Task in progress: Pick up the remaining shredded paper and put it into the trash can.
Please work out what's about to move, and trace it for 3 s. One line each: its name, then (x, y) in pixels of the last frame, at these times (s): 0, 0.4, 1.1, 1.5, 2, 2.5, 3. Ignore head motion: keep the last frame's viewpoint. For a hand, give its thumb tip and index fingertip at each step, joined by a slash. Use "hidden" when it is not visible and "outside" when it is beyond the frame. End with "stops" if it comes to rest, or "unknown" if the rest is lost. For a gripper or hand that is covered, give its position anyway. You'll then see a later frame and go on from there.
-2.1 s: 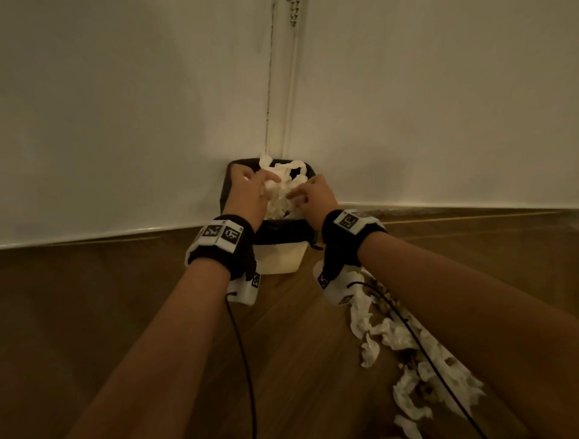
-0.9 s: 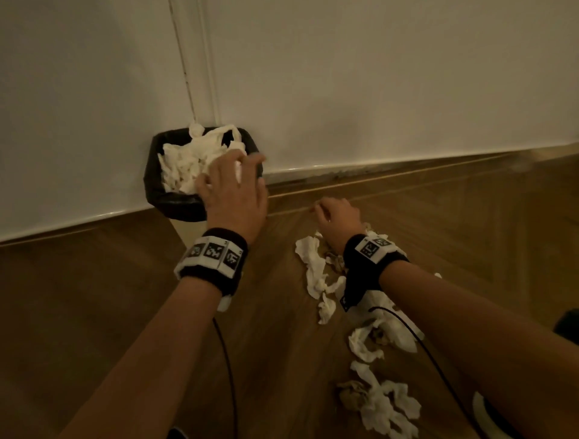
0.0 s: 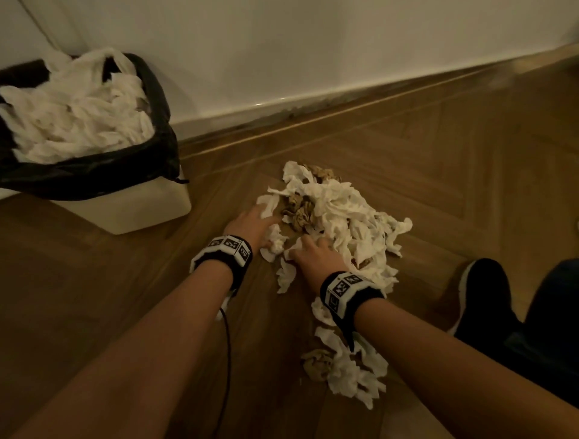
long crumpled white paper strip: (271, 226) (272, 237) (269, 221) (268, 216) (265, 206) (268, 148) hidden
crumpled white paper wad: (293, 250) (303, 252) (333, 260) (330, 255) (352, 251) (558, 159) hidden
left hand: (269, 243)/(279, 218) (266, 231)/(269, 208) (264, 223)/(270, 209) (278, 214)/(272, 211) (284, 200)/(276, 216) (282, 121)/(305, 100) unknown
right hand: (303, 264)/(292, 254) (304, 258)/(302, 249) (336, 240)/(327, 248) (327, 240)/(320, 234) (343, 224)/(337, 226) (435, 119)/(428, 111) unknown

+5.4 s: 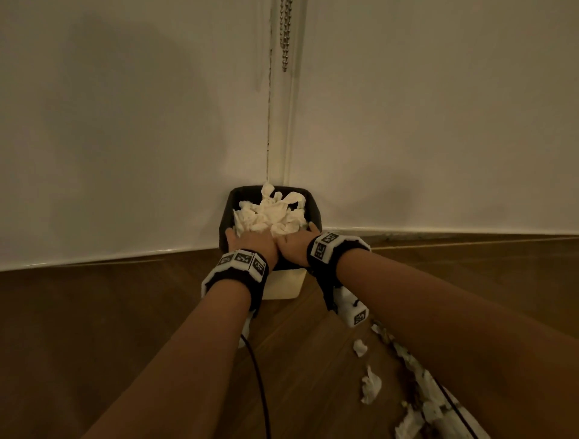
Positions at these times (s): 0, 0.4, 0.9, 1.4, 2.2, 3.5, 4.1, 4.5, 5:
small white paper scrap: (370, 386) (370, 386) (370, 386) (374, 373) (374, 359) (354, 241) (250, 204) hidden hidden
curled white paper strip: (409, 423) (409, 423) (409, 423) (409, 423) (425, 402) (399, 264) (305, 214) (286, 222) hidden
left hand: (270, 245)/(268, 230) (308, 252)/(306, 239) (386, 370)/(388, 345) (375, 389)/(381, 356) (369, 359)/(376, 351) (367, 240)/(359, 236) (258, 214)/(258, 206) (262, 235)/(259, 231) (265, 243)/(257, 231)
right hand: (281, 238)/(283, 225) (326, 242)/(316, 239) (431, 343)/(419, 334) (421, 417)/(405, 380) (442, 396)/(428, 384) (408, 270)/(404, 257) (313, 222)/(311, 217) (282, 233)/(284, 243) (285, 247)/(293, 233)

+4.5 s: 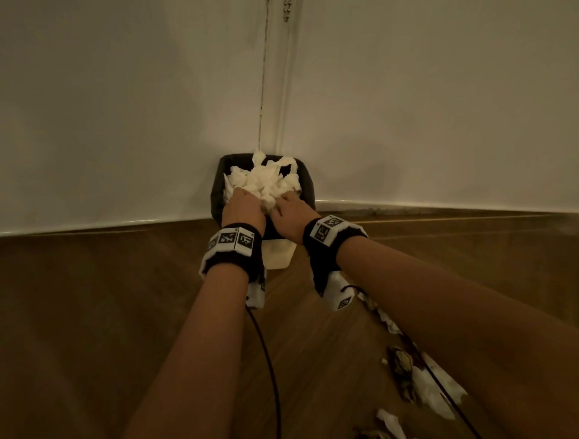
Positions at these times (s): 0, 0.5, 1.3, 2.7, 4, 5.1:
crumpled brown paper ball: outside outside outside hidden hidden (275, 188)
left hand: (254, 204)/(251, 200) (256, 213)/(248, 201) (358, 254)/(365, 236) (399, 413)/(396, 401) (395, 357)/(384, 380) (276, 188)/(275, 178)
right hand: (275, 202)/(276, 213) (277, 217)/(285, 204) (377, 267)/(364, 258) outside/(413, 422) (450, 389)/(431, 402) (293, 183)/(291, 183)

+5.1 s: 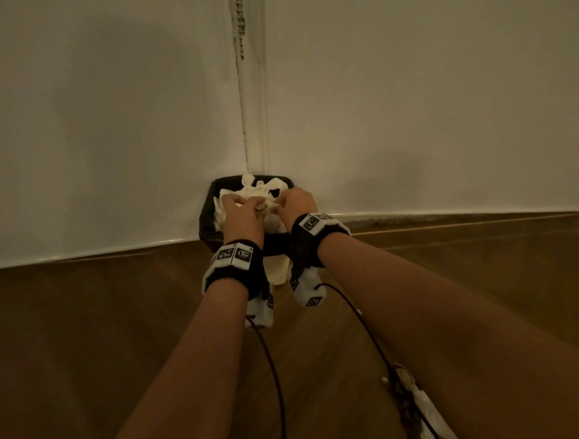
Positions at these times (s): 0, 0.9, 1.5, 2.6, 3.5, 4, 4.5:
ragged white paper clump: outside outside outside outside (388, 424) (379, 400) (391, 386)
left hand: (259, 208)/(259, 198) (265, 232)/(262, 209) (380, 417)/(379, 409) outside outside outside outside
right hand: (276, 202)/(276, 201) (291, 218)/(284, 200) (391, 380)/(381, 380) outside (393, 392)/(414, 416) (378, 383)/(395, 406) (392, 366)/(408, 399)

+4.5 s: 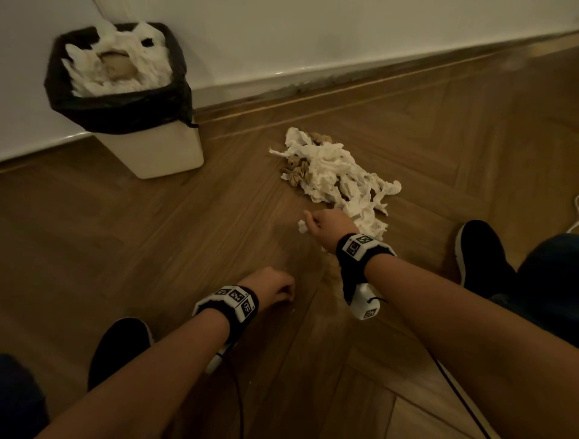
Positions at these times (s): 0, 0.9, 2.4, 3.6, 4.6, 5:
ragged white paper clump: (303, 226) (314, 213) outside (122, 47) hidden hidden
striped brown paper wad: (320, 223) (320, 223) (320, 223) (320, 223) (320, 223) (325, 207)
left hand: (291, 297)/(291, 297) (291, 295)/(292, 297) (79, 51)/(88, 50) (108, 64)/(112, 77) (298, 205)/(304, 202) (305, 229)/(302, 224)
right hand: (303, 211)/(317, 233) (320, 198)/(330, 222) (110, 6)/(103, 5) (118, 71)/(114, 50) (330, 181)/(325, 184) (314, 223)/(313, 217)

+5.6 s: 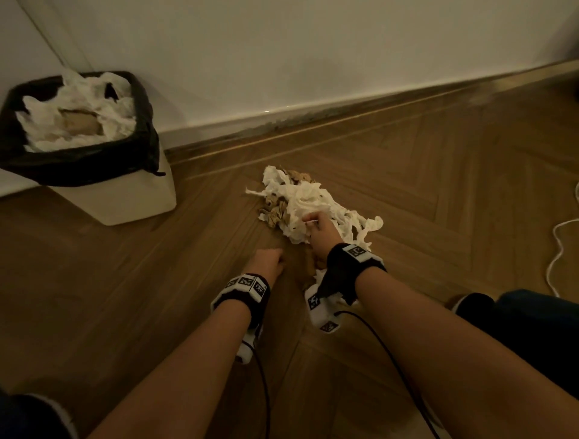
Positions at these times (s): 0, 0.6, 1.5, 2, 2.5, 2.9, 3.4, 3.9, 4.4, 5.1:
striped brown paper wad: (312, 224) (237, 161) (87, 137) (106, 132) stops
brown shredded paper clump: (274, 211) (274, 211) (274, 211) (274, 211) (274, 211) (275, 212) (260, 208) (242, 209) (238, 224) (225, 200)
bunch of white shredded paper: (308, 200) (308, 200) (308, 200) (308, 200) (308, 200) (308, 200) (296, 197) (307, 197) (320, 195) (295, 191)
left hand: (284, 260)/(281, 256) (167, 157)/(157, 148) (61, 139)/(74, 154) (124, 190)/(119, 170) (267, 210)/(268, 203) (273, 226)/(270, 220) (264, 216)/(254, 207) (246, 208)/(250, 201) (242, 213)/(238, 194) (206, 177)/(217, 179)
right hand: (311, 220)/(302, 220) (235, 163)/(238, 149) (97, 157)/(96, 133) (154, 135)/(141, 128) (288, 166)/(283, 172) (314, 174)/(308, 181) (305, 208)/(305, 203) (323, 174)/(319, 188) (330, 185)/(317, 192) (299, 185)/(292, 181)

